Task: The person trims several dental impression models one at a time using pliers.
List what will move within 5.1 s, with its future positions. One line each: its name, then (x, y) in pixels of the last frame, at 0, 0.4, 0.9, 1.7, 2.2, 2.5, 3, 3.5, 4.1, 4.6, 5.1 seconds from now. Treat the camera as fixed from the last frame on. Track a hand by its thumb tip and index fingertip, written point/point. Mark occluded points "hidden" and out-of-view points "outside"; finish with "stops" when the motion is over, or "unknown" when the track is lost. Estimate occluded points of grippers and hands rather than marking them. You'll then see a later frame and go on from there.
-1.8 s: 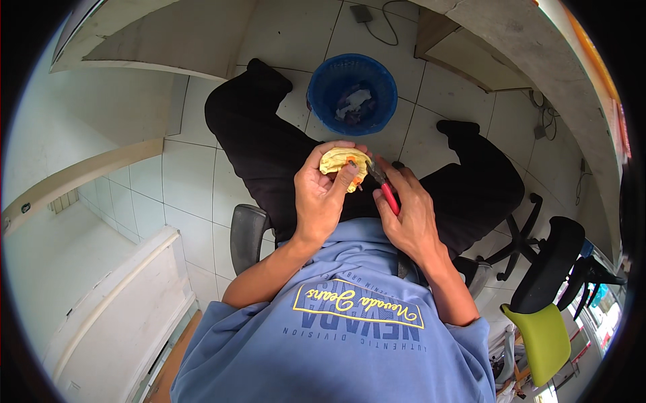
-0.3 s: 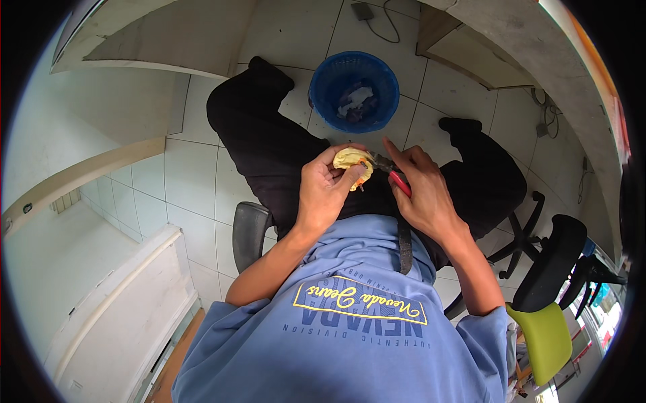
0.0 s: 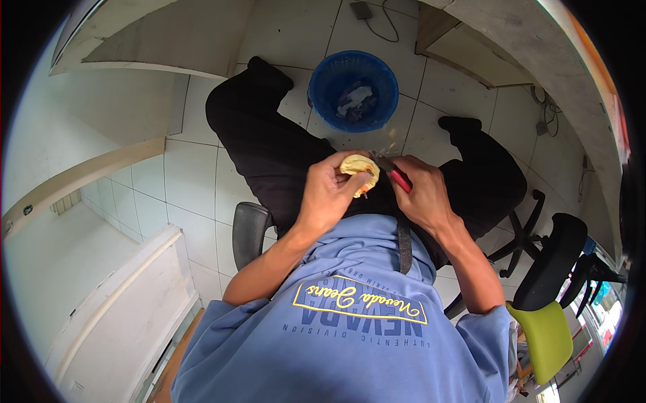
yellow dental model: (360, 170) (343, 157) (350, 161) (349, 161) (353, 157) (351, 154) (353, 161) (354, 159) (353, 158) (358, 162) (359, 167)
red-handled pliers: (394, 172) (394, 178) (389, 180) (389, 176) (400, 170) (394, 177) (391, 179) (393, 175) (392, 183) (403, 178) (406, 178)
left hand: (366, 169)/(367, 154) (354, 153)/(349, 139) (359, 160)/(356, 143) (359, 160)/(358, 142) (365, 156)/(363, 140) (363, 155)/(353, 138) (367, 162)/(355, 143) (364, 159)/(357, 141) (360, 155)/(349, 141) (366, 161)/(361, 146) (368, 165)/(365, 146)
right hand: (394, 177)/(387, 153) (392, 186)/(390, 156) (389, 187)/(387, 153) (389, 182)/(385, 141) (395, 178)/(394, 155) (392, 185)/(390, 152) (390, 184)/(385, 157) (391, 180)/(387, 144) (386, 187)/(384, 158) (395, 180)/(397, 168) (396, 188)/(388, 158)

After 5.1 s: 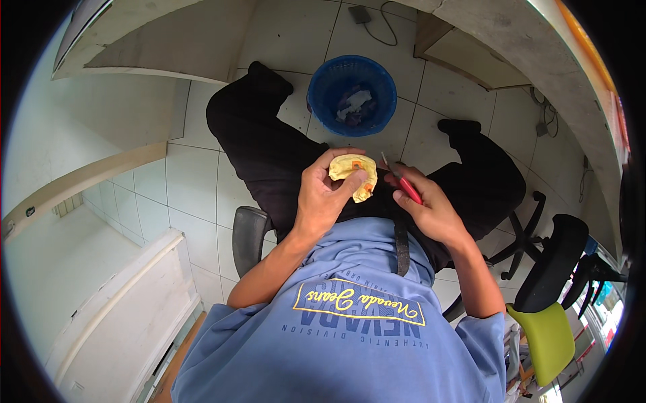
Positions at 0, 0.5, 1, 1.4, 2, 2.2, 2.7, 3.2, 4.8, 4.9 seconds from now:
yellow dental model: (354, 171) (351, 172) (346, 171) (341, 172) (351, 183) (351, 184) (354, 186) (359, 190) (367, 181) (369, 180)
red-handled pliers: (402, 181) (386, 181) (382, 179) (378, 179) (391, 182) (391, 185) (393, 182) (393, 186) (396, 178) (401, 173)
left hand: (364, 170)/(361, 151) (361, 170)/(361, 154) (356, 168)/(354, 156) (353, 170)/(350, 155) (359, 180)/(361, 169) (360, 183)/(360, 170) (364, 185)/(362, 174) (366, 188)/(365, 176) (369, 171)/(370, 166) (373, 169)/(375, 167)
right hand: (392, 192)/(384, 162) (403, 198)/(392, 153) (404, 201)/(392, 152) (399, 197)/(386, 159) (404, 195)/(388, 154) (404, 196)/(386, 155) (404, 187)/(388, 149) (400, 194)/(385, 166) (402, 185)/(390, 152) (402, 180)/(391, 156)

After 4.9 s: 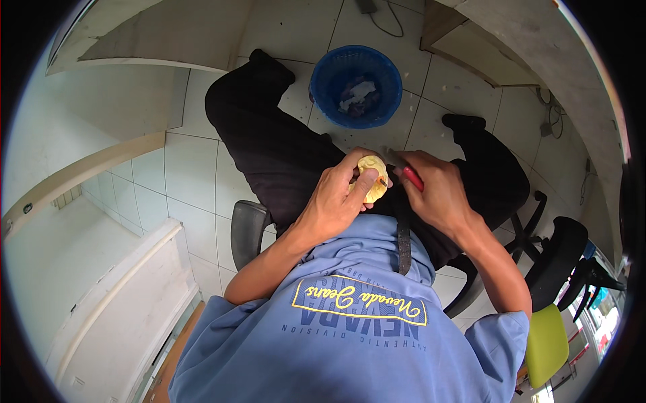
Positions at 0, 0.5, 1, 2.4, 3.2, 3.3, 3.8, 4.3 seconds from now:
yellow dental model: (372, 176) (369, 188) (368, 192) (325, 119) hidden hidden hidden hidden
red-handled pliers: (406, 170) (406, 171) (400, 175) (418, 161) (405, 133) (408, 131) (411, 133) (414, 134)
left hand: (377, 166)/(379, 162) (379, 178)/(379, 167) (374, 183)/(376, 187) (387, 117)/(371, 97) unknown
right hand: (406, 177)/(396, 152) (421, 171)/(395, 146) (416, 171)/(398, 154) (417, 162)/(415, 143) (400, 130)/(392, 130) (403, 129)/(394, 129) (409, 133)/(400, 130) (411, 129)/(402, 126)

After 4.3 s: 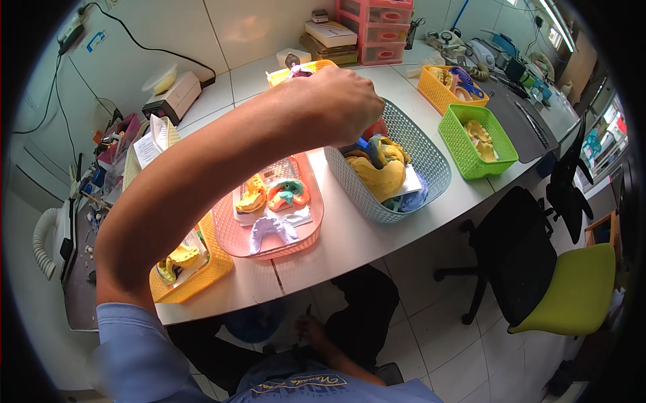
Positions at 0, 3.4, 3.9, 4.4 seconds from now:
lavender-blue dental model: (273, 231) (269, 312) (251, 355) (248, 365)
long silver metal pliers: hidden (571, 207) (294, 347) (273, 367)
left hand: (334, 126)/(344, 115) (264, 318)/(265, 310) (238, 358)/(240, 350) (235, 367)/(233, 359)
right hand: (301, 314)/(298, 314) (566, 184)/(554, 178) (301, 369)/(296, 360) (288, 376)/(273, 362)

